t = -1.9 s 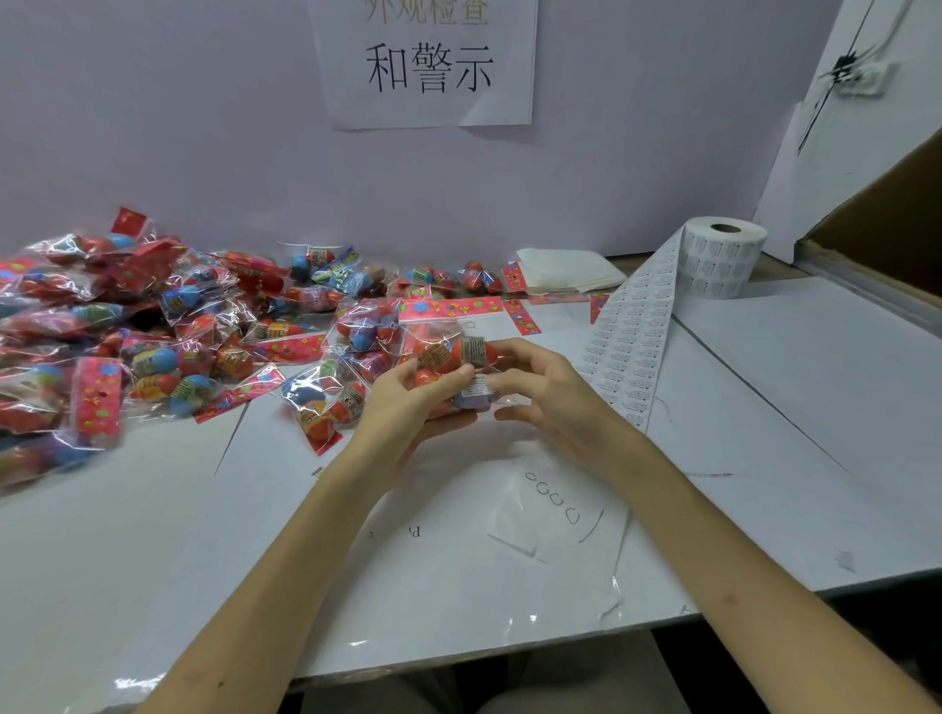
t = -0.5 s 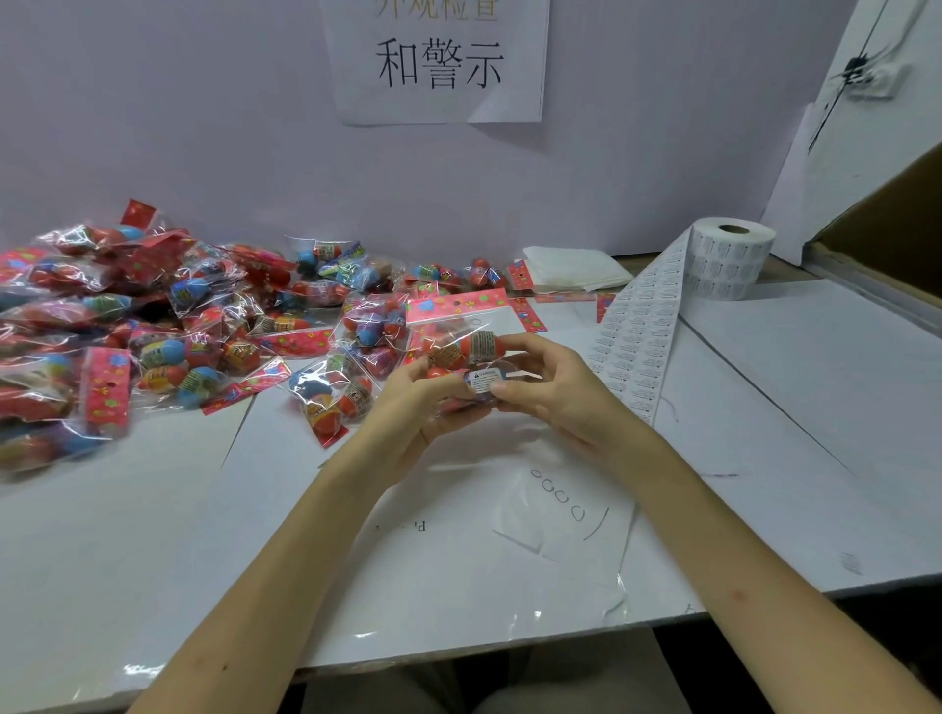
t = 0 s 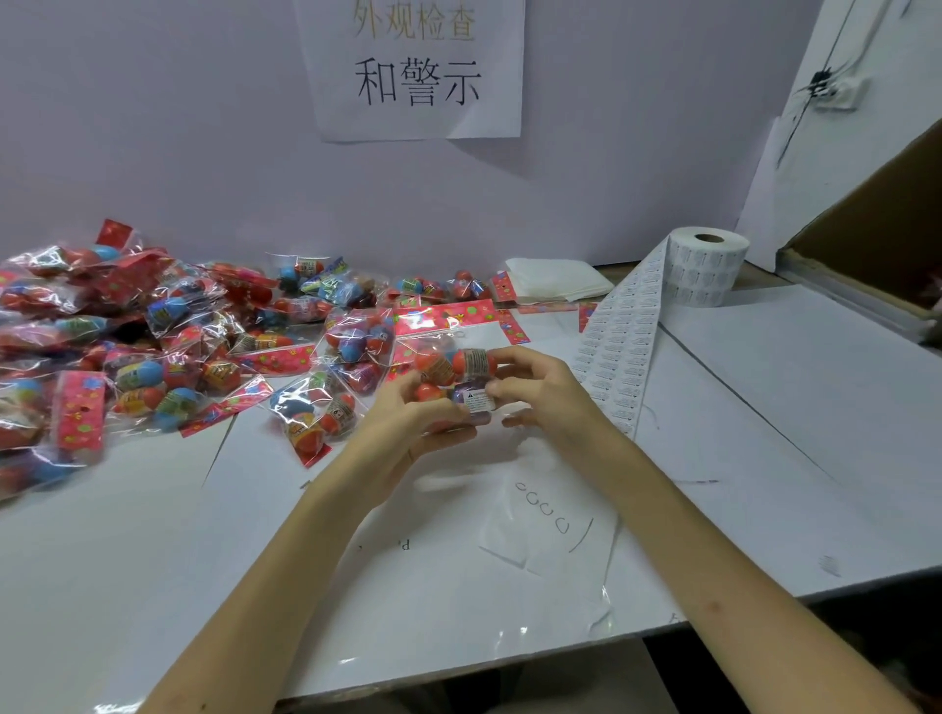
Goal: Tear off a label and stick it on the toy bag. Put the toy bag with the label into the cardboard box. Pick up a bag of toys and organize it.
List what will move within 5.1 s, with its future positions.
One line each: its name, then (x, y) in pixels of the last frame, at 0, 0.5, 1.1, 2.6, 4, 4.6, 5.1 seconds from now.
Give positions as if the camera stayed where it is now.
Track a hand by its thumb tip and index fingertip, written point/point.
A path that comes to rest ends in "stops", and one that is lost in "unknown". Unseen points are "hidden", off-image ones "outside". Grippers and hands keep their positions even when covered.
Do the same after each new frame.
clear bag of toy eggs with red header: (446, 365) (472, 390) (808, 203) hidden hidden hidden hidden
clear bag of toy eggs with red header: hidden hidden (459, 370) (459, 370) (471, 387) (460, 400) (480, 391)
left hand: (470, 407)/(466, 376) (465, 415)/(474, 358) (476, 444)/(486, 378) (431, 378)/(433, 376) (466, 385)/(450, 387) (444, 387)/(455, 387) (460, 387)/(460, 384)
right hand: (487, 388)/(477, 361) (506, 335)/(472, 385) (817, 210)/(793, 192) (515, 380)/(499, 344) (480, 361)/(482, 374) (470, 372)/(469, 389) (482, 371)/(494, 377)

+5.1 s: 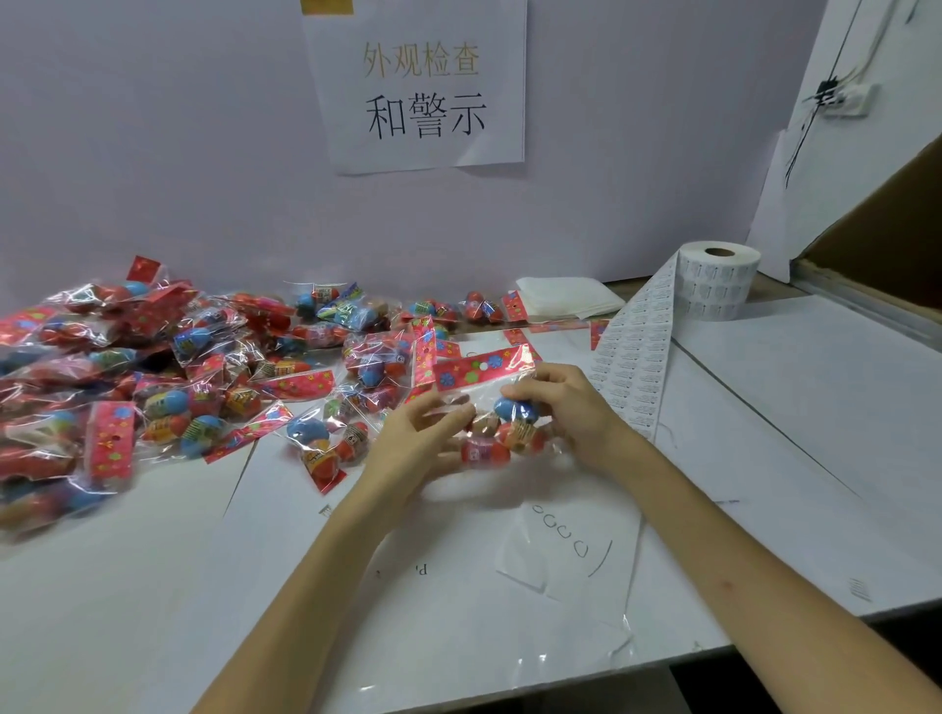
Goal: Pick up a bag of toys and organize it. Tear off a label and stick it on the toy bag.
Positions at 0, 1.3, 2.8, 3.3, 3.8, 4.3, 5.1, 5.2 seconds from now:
clear bag of toy eggs with red header: (493, 414) (459, 372) (434, 401) (426, 407) stops
left hand: (474, 409)/(473, 406) (458, 393)/(474, 381) (463, 413)/(463, 399) (524, 439)/(512, 410) (573, 434)/(572, 432) (563, 414)/(568, 411) (543, 426)/(544, 394) (538, 422)/(534, 385)
right hand: (495, 393)/(506, 399) (475, 398)/(475, 392) (553, 434)/(544, 411) (574, 389)/(555, 383) (575, 399)/(557, 390) (550, 416)/(558, 398) stops

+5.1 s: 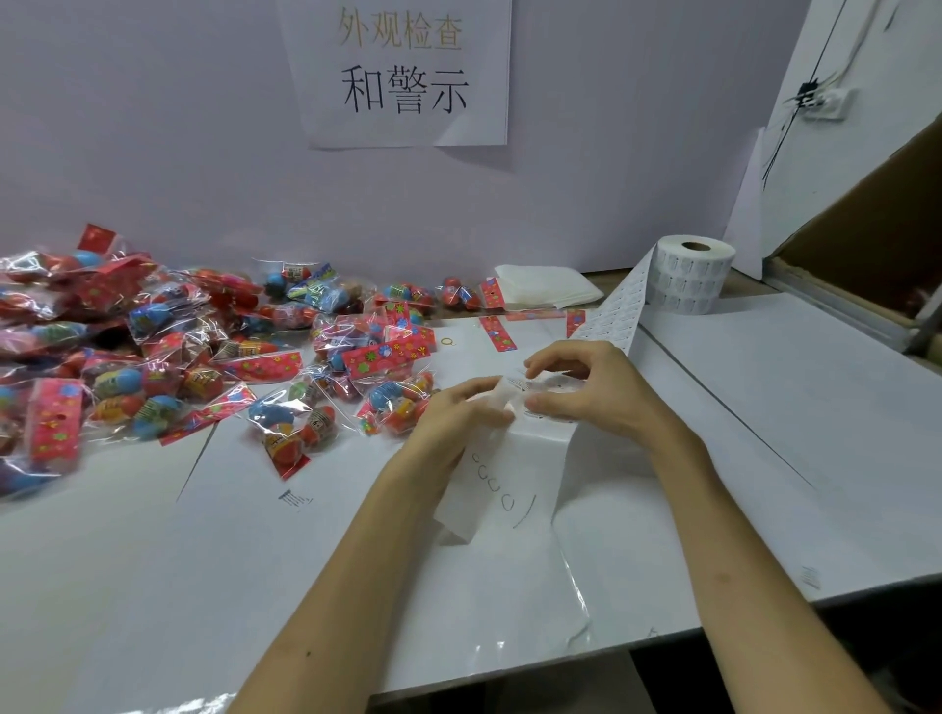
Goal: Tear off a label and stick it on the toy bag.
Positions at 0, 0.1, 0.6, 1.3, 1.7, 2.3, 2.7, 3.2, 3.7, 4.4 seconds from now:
clear bag of toy eggs with red header: (395, 392) (395, 392) (395, 392) (395, 392) (395, 392) (395, 392) (395, 392) (395, 392) (395, 392) (414, 387)
strip of white labels trailing from a roll: (589, 347) (588, 349) (578, 349) (562, 339) (562, 342) (560, 343) (560, 344) (569, 381) stops
small white sticker label: hidden hidden hidden hidden hidden (529, 377) (536, 374) (535, 350) (529, 341) (536, 357)
left hand: (514, 414)/(516, 381) (508, 410)/(507, 373) (493, 384)/(488, 401) (513, 407)/(517, 371) (521, 416)/(502, 363) (528, 411)/(494, 341) (532, 422)/(514, 346) (522, 372)/(535, 352) (508, 352)/(524, 339) (434, 377)/(399, 356)
right hand: (528, 402)/(530, 378) (526, 404)/(528, 380) (528, 372)/(529, 344) (519, 396)/(524, 374) (528, 389)/(530, 382) (531, 378)/(532, 381) (537, 372)/(538, 375) (542, 342)/(542, 350) (543, 338)/(534, 344) (535, 340)/(542, 358)

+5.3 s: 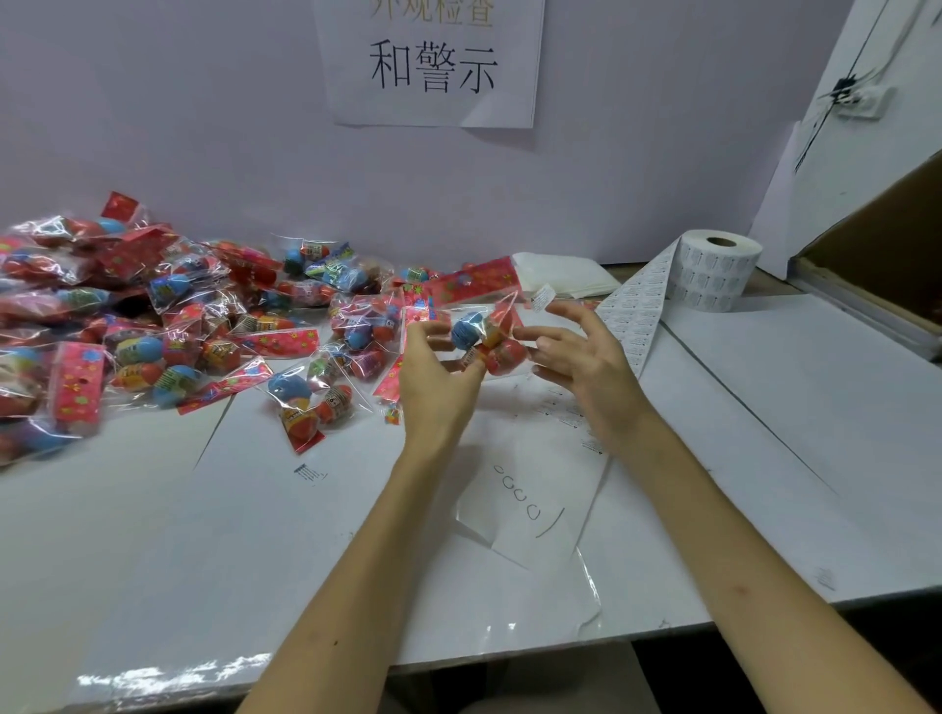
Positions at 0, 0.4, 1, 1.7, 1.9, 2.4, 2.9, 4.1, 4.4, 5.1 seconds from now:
clear bag of toy eggs with red header: (483, 324) (477, 322) (484, 315) (482, 308) (485, 306) (475, 310) (466, 315) stops
small white sticker label: (543, 297) (522, 295) (542, 301) (523, 305) (552, 304) (553, 318) (545, 323) (524, 342) stops
left hand: (497, 347)/(451, 322) (464, 315)/(502, 319) (485, 316)/(503, 320) (495, 325)/(504, 323) (494, 331)/(502, 324) (509, 341)/(490, 330) (502, 346)/(474, 331) (522, 351)/(483, 328) (520, 344)/(483, 325) (521, 351)/(478, 331)
right hand: (538, 341)/(542, 309) (546, 331)/(523, 303) (533, 332)/(543, 309) (537, 333)/(526, 311) (558, 318)/(553, 310) (544, 333)/(564, 303) (548, 322)/(551, 323) (525, 346)/(529, 338) stops

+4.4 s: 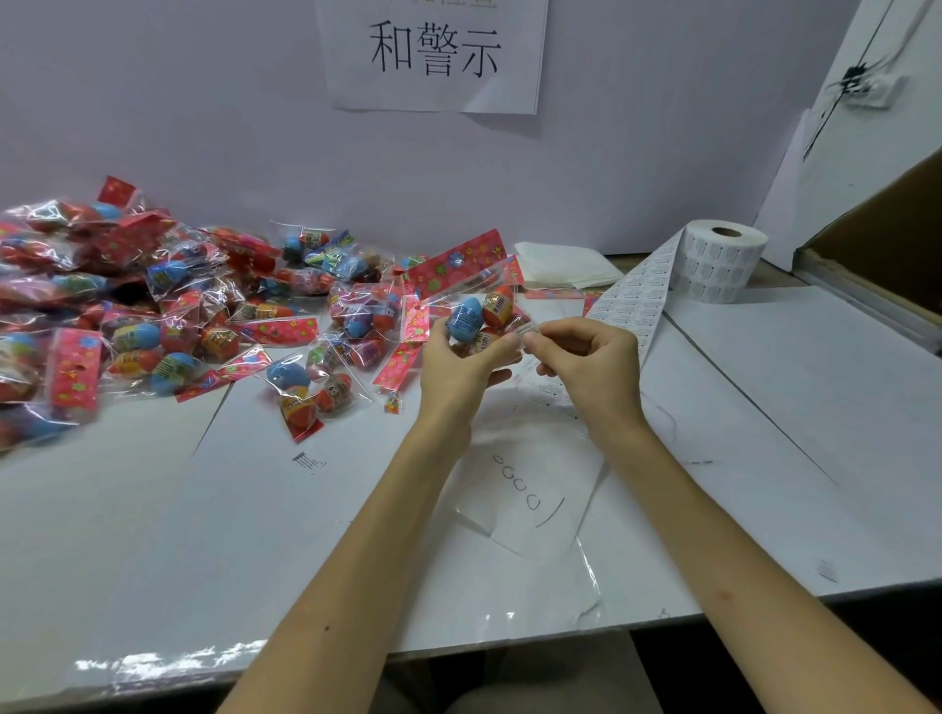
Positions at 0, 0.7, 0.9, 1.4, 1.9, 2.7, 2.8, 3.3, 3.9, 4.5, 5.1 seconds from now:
clear bag of toy eggs with red header: (474, 305) (472, 307) (474, 306) (469, 312) (474, 305) (478, 304) (477, 303) (473, 303) (475, 299) (493, 308) (502, 311)
small white sticker label: (525, 333) (520, 336) (519, 338) (510, 348) (521, 339) (522, 334) (521, 333) (520, 336) (519, 334) (530, 343) (538, 348)
left hand: (521, 333)/(484, 314) (522, 340)/(479, 320) (500, 325)/(486, 318) (486, 325)/(476, 320) (492, 325)/(488, 319) (524, 344)/(492, 320) (529, 341)/(492, 318) (510, 336)/(476, 313) (515, 338)/(486, 317) (523, 348)/(512, 330) (527, 354)/(513, 332)
right hand: (525, 335)/(530, 326) (520, 338)/(525, 329) (523, 339)/(527, 332) (514, 350)/(513, 342) (524, 339)/(527, 334) (525, 335)/(530, 331) (527, 336)/(531, 331) (538, 318)/(525, 335) (532, 319)/(534, 312) (531, 326)/(530, 336) (536, 332)/(535, 345)

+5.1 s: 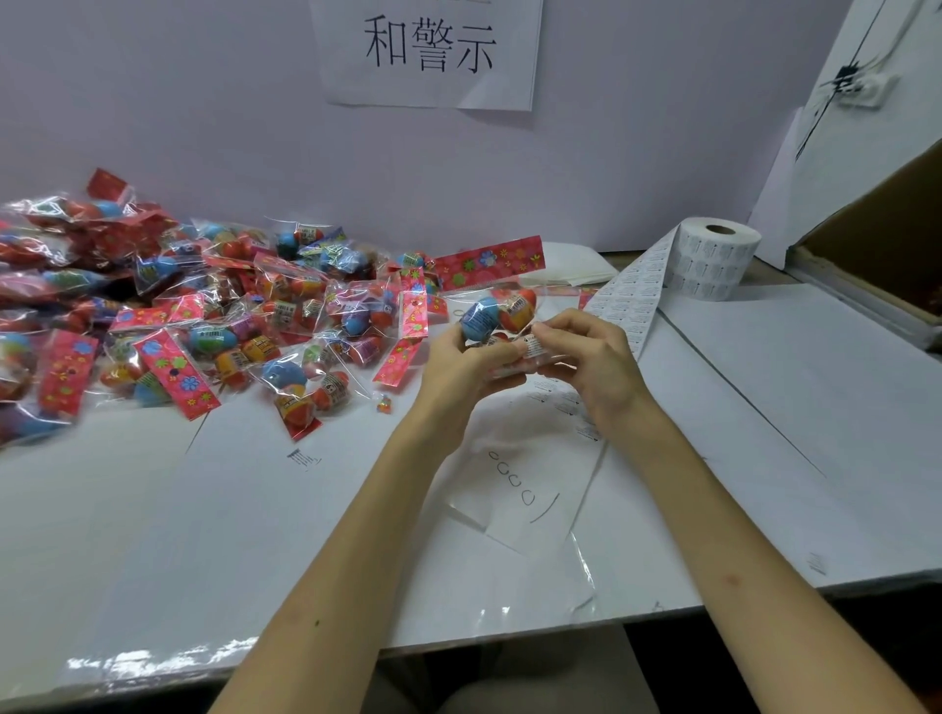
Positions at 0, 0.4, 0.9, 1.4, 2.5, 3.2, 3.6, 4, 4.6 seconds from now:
clear bag of toy eggs with red header: (497, 308) (492, 307) (488, 305) (486, 309) (491, 309) (488, 307) (496, 309) (490, 310) (473, 335)
small white sticker label: (533, 345) (530, 343) (523, 336) (523, 334) hidden (516, 345) (525, 347) (525, 342) (513, 366)
left hand: (522, 351)/(508, 328) (518, 338)/(509, 326) (512, 332)/(510, 331) (535, 345)/(518, 327) (536, 347)/(520, 326) (503, 339)/(499, 325) (511, 342)/(506, 329) (513, 339)/(504, 330) (492, 317)/(495, 334)
right hand: (531, 328)/(530, 341) (530, 321)/(528, 341) (529, 325)/(526, 343) (535, 325)/(525, 341) (526, 327)/(531, 339) (525, 330)/(522, 340) (530, 337)/(530, 348) (530, 323)/(522, 342) (512, 348)/(519, 355)

